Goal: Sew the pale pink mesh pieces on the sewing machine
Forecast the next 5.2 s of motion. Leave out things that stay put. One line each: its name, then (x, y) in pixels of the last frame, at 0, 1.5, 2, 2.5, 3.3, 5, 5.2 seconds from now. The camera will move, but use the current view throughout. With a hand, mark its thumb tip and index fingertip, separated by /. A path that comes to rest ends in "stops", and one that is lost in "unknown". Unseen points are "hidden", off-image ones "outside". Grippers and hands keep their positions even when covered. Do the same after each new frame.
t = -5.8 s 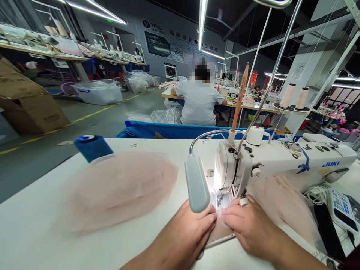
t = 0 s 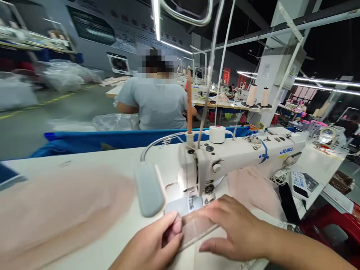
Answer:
pale pink mesh piece: (194, 226) (189, 234) (191, 238) (192, 240) (194, 232) (193, 228) (191, 218)
right hand: (197, 256)/(199, 227) (191, 231)/(194, 228) (193, 229)/(195, 235) (195, 230)/(196, 236) (200, 221)/(198, 223) (202, 230)/(201, 238) (202, 211)/(200, 222)

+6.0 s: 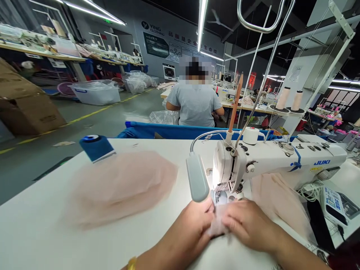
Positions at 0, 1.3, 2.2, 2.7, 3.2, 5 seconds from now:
pale pink mesh piece: (218, 221) (216, 211) (218, 219) (217, 220) (218, 214) (221, 220)
left hand: (215, 219)/(212, 237) (210, 207)/(216, 217) (210, 214)/(211, 228) unknown
right hand: (222, 222)/(230, 231) (227, 206)/(223, 214) (216, 236)/(226, 229) (218, 235)/(228, 233) (219, 224)/(227, 224) (233, 218)/(229, 223)

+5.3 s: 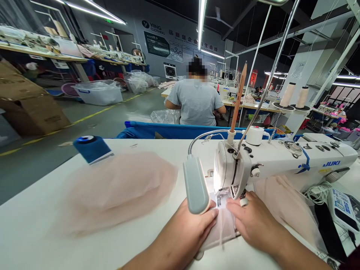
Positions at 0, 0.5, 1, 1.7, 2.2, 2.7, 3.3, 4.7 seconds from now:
pale pink mesh piece: (223, 224) (223, 225) (221, 223) (221, 216) (221, 215) (222, 224) (218, 210) (203, 232)
left hand: (210, 215)/(217, 221) (216, 222)/(220, 231) (209, 233)/(214, 246) (211, 211)/(214, 223) (216, 216)/(214, 233) (209, 222)/(220, 229) (207, 210)/(216, 201) (194, 211)/(194, 209)
right hand: (238, 216)/(229, 216) (235, 224)/(230, 232) (234, 230)/(233, 240) (229, 215)/(223, 221) (224, 218)/(229, 230) (234, 220)/(232, 228) (232, 212)/(223, 210) (222, 246)/(207, 253)

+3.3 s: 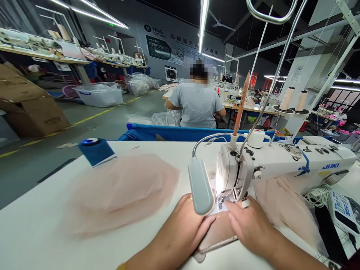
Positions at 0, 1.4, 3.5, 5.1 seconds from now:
pale pink mesh piece: (219, 212) (205, 233) (220, 229) (224, 235)
left hand: (209, 212)/(217, 203) (196, 213)/(196, 211) unknown
right hand: (234, 214)/(224, 212) (224, 248)/(209, 255) (225, 225)/(227, 233) (228, 246)/(234, 248)

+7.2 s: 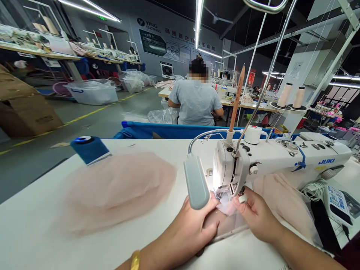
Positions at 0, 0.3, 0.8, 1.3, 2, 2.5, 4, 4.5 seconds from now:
pale pink mesh piece: (226, 208) (227, 213) (222, 221) (220, 221) (220, 220) (219, 218) (218, 217) (218, 220)
left hand: (210, 217)/(218, 214) (217, 209)/(213, 220) (207, 219)/(210, 234) (209, 218)/(216, 225) (213, 222)/(218, 230) (210, 215)/(211, 232) (210, 244)/(218, 242) (207, 225)/(211, 235)
right hand: (235, 197)/(226, 202) (231, 200)/(227, 207) (217, 258)/(230, 238) (220, 244)/(232, 231) (222, 232)/(228, 234) (222, 231)/(229, 233) (227, 226)/(218, 229) (231, 227)/(229, 232)

